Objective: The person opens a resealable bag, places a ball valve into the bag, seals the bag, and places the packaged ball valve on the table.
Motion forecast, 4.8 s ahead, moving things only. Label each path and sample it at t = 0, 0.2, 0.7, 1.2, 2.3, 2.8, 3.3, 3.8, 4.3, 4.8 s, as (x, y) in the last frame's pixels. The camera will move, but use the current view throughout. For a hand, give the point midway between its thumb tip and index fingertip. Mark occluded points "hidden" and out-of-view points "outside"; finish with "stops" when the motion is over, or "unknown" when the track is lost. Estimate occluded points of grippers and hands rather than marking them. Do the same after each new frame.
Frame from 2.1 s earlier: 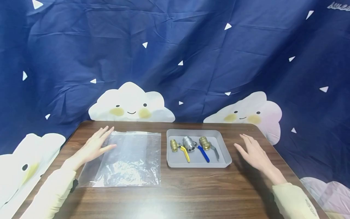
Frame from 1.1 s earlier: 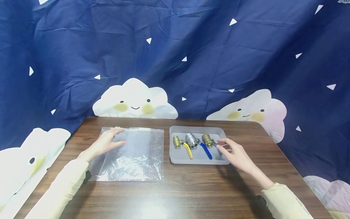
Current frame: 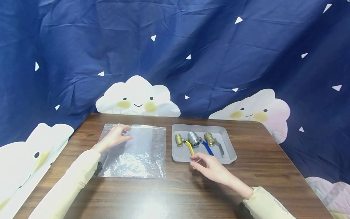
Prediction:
clear resealable plastic bag: (145, 150) (145, 150) (145, 150) (145, 150) (145, 152) (146, 155) (145, 157) (145, 157) (144, 157) (149, 155)
left hand: (136, 132) (137, 132) (137, 131) (135, 130) (136, 136) (137, 136) (136, 134) (137, 132) (136, 129) (139, 125)
right hand: (194, 161) (190, 165) (178, 172) (172, 171) (169, 170) (168, 173) (169, 173) (168, 173) (170, 175) (173, 177)

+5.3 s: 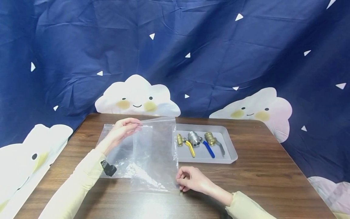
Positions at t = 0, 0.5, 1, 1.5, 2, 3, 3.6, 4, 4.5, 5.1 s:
clear resealable plastic bag: (156, 155) (161, 158) (166, 166) (168, 171) (170, 174) stops
left hand: (143, 124) (147, 124) (153, 133) (156, 139) (158, 141) (168, 145) (170, 148) (172, 149) (174, 150) (184, 153)
right hand: (181, 181) (187, 180) (192, 174) (196, 161) (200, 148) (196, 150) (193, 151) (194, 150) (193, 152) (191, 152)

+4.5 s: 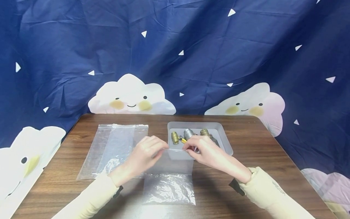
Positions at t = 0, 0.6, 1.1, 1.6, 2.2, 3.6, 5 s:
left hand: (170, 148) (180, 151) (181, 152) (182, 155) (178, 150) (177, 152) (172, 150)

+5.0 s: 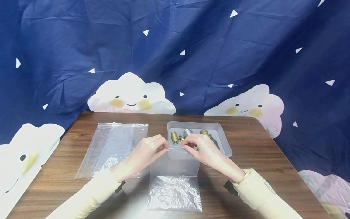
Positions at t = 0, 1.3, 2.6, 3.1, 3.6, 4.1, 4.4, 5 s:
right hand: (186, 147) (191, 146) (191, 148) (192, 148) (194, 149) (195, 150) (196, 151) (196, 155)

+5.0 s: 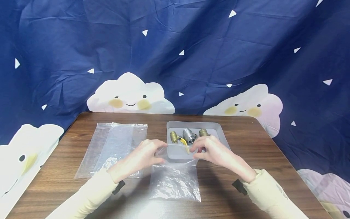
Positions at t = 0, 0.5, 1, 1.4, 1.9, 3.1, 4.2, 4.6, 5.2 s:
brass ball valve with gray handle: (205, 133) (205, 133) (205, 133) (205, 133) (205, 133) (205, 134) (206, 129) (203, 126) (195, 124)
right hand: (195, 154) (203, 140) (215, 132) (216, 133) (215, 136) (215, 136) (216, 130) (213, 127) (208, 125)

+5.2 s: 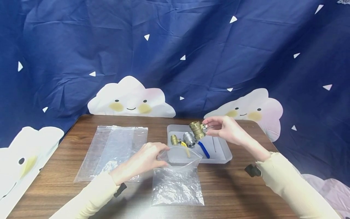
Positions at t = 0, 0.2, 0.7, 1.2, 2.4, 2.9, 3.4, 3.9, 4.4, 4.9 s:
clear resealable plastic bag: (177, 176) (177, 176) (178, 176) (178, 176) (178, 179) (179, 179) (176, 181) (174, 185) stops
brass ball valve with gray handle: (199, 130) (195, 130) (186, 134) (180, 143) (178, 156) (178, 161) (177, 165) (175, 171) (177, 174) (178, 175)
right hand: (209, 129) (205, 129) (197, 134) (191, 143) (187, 153) (187, 156) (186, 162) (182, 168) (185, 164) (196, 163)

